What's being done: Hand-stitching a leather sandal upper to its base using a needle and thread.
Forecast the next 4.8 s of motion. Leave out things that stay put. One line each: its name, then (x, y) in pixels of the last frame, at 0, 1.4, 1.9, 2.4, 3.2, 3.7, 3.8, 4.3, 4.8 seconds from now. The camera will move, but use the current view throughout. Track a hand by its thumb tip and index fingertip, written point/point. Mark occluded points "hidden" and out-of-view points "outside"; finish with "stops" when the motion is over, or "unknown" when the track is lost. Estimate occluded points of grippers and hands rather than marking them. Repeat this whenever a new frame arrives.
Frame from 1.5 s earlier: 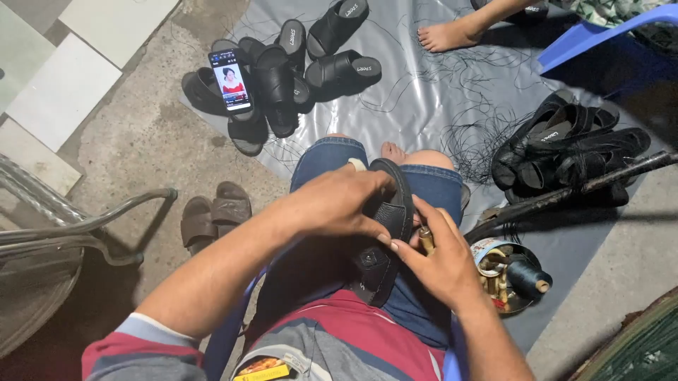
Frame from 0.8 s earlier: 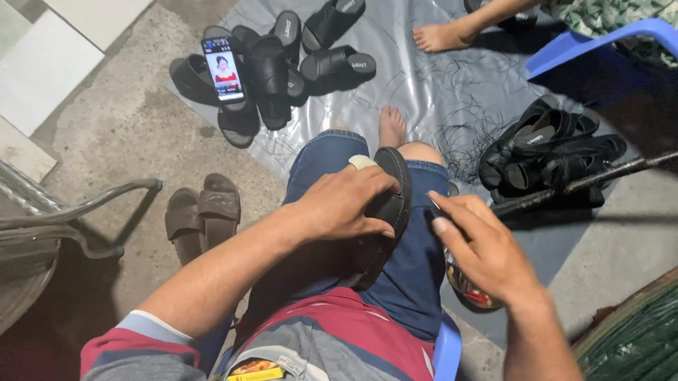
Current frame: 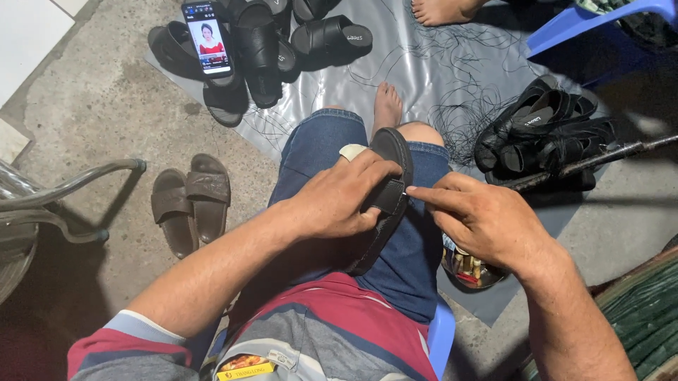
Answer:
black leather sandal: (383, 201) (387, 183) (381, 204) (384, 191) (391, 196) (391, 201) stops
brass-handled stitching awl: (409, 196) hidden (423, 220) (415, 198) (421, 213) (424, 215) (427, 215) (423, 207) (425, 210)
left hand: (375, 210)/(398, 167) (397, 203)/(399, 165) (342, 185)/(352, 181) (389, 212)/(388, 179) (405, 190)/(416, 182) (391, 177)/(403, 168) (390, 186)/(407, 178) (392, 187)/(385, 172) (380, 174)/(377, 159)
right hand: (433, 207)/(411, 193) (415, 192)/(419, 189) (411, 213)/(416, 190) (406, 200)/(413, 180) (406, 202)/(417, 189) (408, 203)/(416, 186) (410, 204)/(416, 188) (407, 192)/(414, 183) (406, 197)/(415, 187)

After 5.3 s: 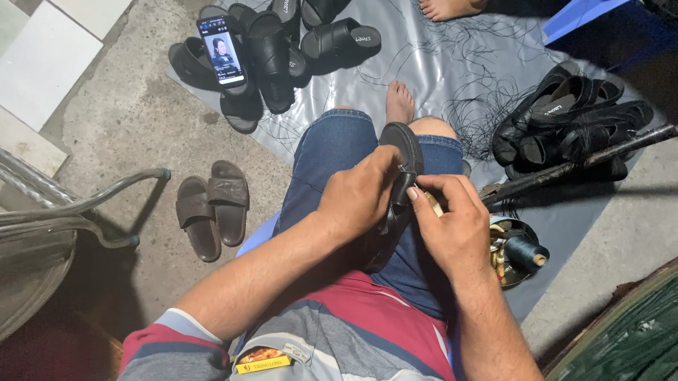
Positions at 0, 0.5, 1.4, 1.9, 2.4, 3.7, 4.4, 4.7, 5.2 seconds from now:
black leather sandal: (396, 196) (394, 200) (390, 179) (388, 185) (390, 199) (384, 196) (380, 196) (388, 193) (390, 192)
brass-handled stitching awl: (432, 203) (445, 203) (470, 204) (441, 214) hidden (461, 193) (495, 195) (445, 197) (469, 196)
black stitching thread: hidden hidden hidden (403, 179) (523, 220) (417, 178) (437, 186) hidden hidden
left hand: (392, 173)/(396, 165) (381, 187)/(420, 170) (409, 194)/(417, 185) (391, 217)/(399, 210) (384, 214)/(390, 202) (373, 167)/(393, 158) (279, 139)/(269, 122) (402, 217)/(397, 171) (406, 212)/(396, 140)
right hand: (413, 189)/(421, 179) (420, 206)/(416, 188) (439, 199)/(448, 153) (417, 214)/(415, 212) (640, 223)/(641, 209) (428, 179)/(423, 173) (464, 192)/(466, 162) (411, 206)/(421, 187) (444, 210)/(440, 176)

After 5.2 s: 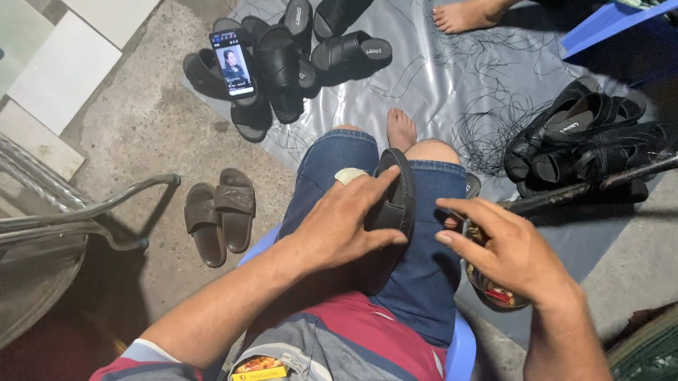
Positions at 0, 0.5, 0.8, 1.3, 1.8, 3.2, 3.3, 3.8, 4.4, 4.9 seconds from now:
brass-handled stitching awl: (469, 228) (414, 216) (411, 218) hidden hidden (448, 233) hidden hidden hidden hidden
left hand: (403, 241)/(396, 168) (395, 238)/(405, 179) (396, 238)/(404, 181) (396, 237)/(405, 179) (406, 242)/(413, 178) (410, 232)/(409, 184) (410, 232)/(408, 180) (358, 213)/(371, 201) (396, 217)/(415, 207) (397, 215)/(388, 208)
right hand: (443, 241)/(440, 205) (448, 239)/(417, 215) (443, 236)/(414, 214) (442, 234)/(410, 214) (445, 234)/(419, 212) (425, 223)/(417, 210) (422, 220)/(416, 208) (424, 228)/(421, 212) stops

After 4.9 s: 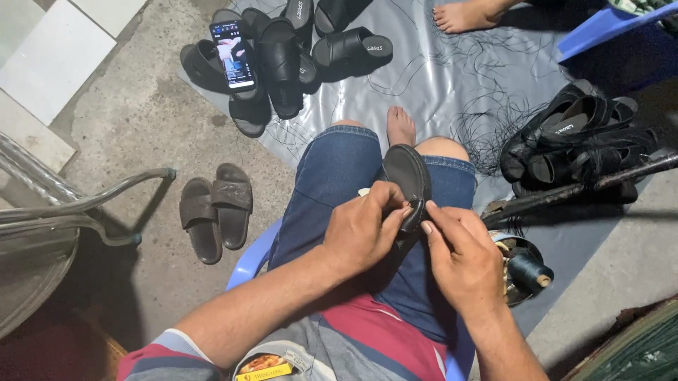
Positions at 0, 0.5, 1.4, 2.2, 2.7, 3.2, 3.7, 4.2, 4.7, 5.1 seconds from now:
black leather sandal: (405, 206) (405, 212) (397, 221) (402, 217) (404, 218) (396, 225) (404, 236) (395, 224) (393, 229) (435, 208)
brass-handled stitching awl: hidden hidden hidden (464, 231) (455, 234) (674, 247) (464, 213) (463, 220) (478, 205) (487, 166)
black stitching thread: hidden hidden (444, 204) (425, 210) (421, 232) (534, 224) (418, 202) (419, 204) hidden hidden
left hand: (405, 209)/(396, 201) (401, 214)/(414, 200) (391, 204)/(420, 180) (407, 231)/(413, 222) (403, 229)/(412, 227) (388, 224)/(408, 206) (374, 214)/(394, 229) (403, 208)/(405, 188) (395, 230)/(394, 192) (406, 247)/(431, 225)
right hand: (429, 225)/(428, 203) (429, 224)/(427, 206) (498, 239)/(470, 199) (437, 215)/(438, 219) (427, 243)/(424, 242) outside (435, 200)/(433, 193) (431, 203)/(426, 200) (443, 192)/(440, 177) (450, 170)/(457, 137)

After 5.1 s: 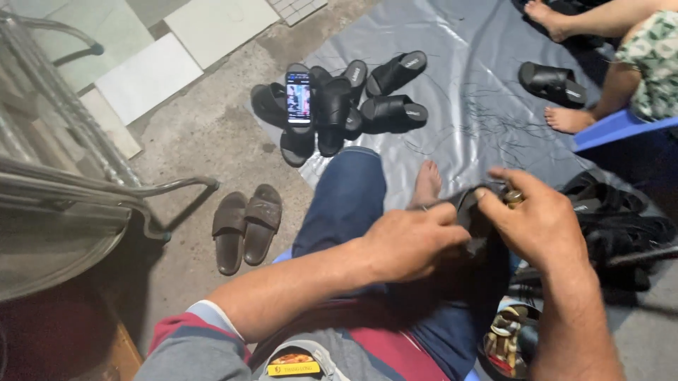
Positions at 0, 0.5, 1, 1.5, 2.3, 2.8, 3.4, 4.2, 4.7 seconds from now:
black leather sandal: (466, 228) (442, 193) (461, 130) (413, 123) (430, 146) (439, 209) (412, 255) (427, 234) (428, 226)
brass-handled stitching awl: (513, 198) (469, 239) (486, 242) (455, 330) (470, 298) (530, 266) (452, 192) (474, 232) (488, 258)
left hand: (438, 257)/(462, 241) (340, 193)/(336, 198) (394, 192)/(393, 135) (353, 209)/(365, 135) (373, 218)/(385, 154) (387, 261)/(392, 249) (279, 237)/(288, 220) (433, 256)/(442, 212) (419, 248)/(423, 195)
right hand: (483, 196)/(489, 174) (453, 222)/(446, 237) (460, 213)/(454, 231) (397, 312)/(408, 263) (432, 271)/(422, 275) (509, 239)/(513, 212) (438, 197)/(441, 207) (487, 218)/(472, 201) (468, 253)/(467, 229)

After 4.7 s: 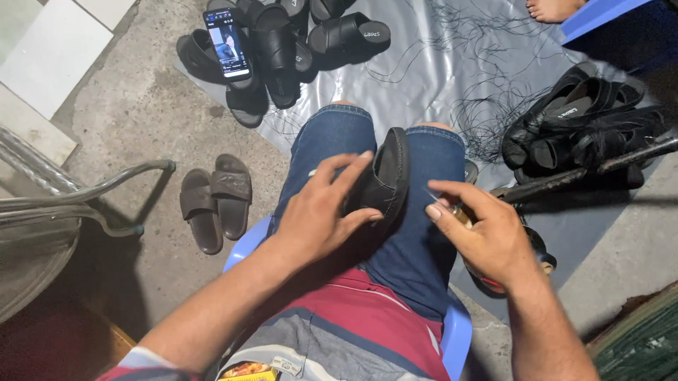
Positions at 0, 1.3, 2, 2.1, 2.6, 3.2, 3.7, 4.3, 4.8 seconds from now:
black leather sandal: (381, 190) (395, 188) (400, 187) (400, 187) (404, 188) (401, 180) (398, 185) stops
brass-handled stitching awl: (456, 214) (419, 200) (423, 201) (422, 201) (425, 199) (426, 202) (427, 205) (430, 214) (430, 218)
left hand: (376, 218)/(369, 154) (397, 215)/(408, 169) (403, 215)/(395, 183) (405, 215)/(395, 186) (412, 213)/(401, 187) (416, 206)/(403, 189) (405, 202)/(398, 170) (394, 203)/(394, 196) (393, 182)/(389, 169)
right hand: (433, 212)/(430, 183) (438, 219)/(424, 198) (448, 217)/(431, 201) (448, 218)/(429, 201) (448, 218)/(431, 202) (435, 210)/(427, 195) (415, 204)/(423, 195) (415, 209)/(423, 199) (411, 205)/(420, 196)

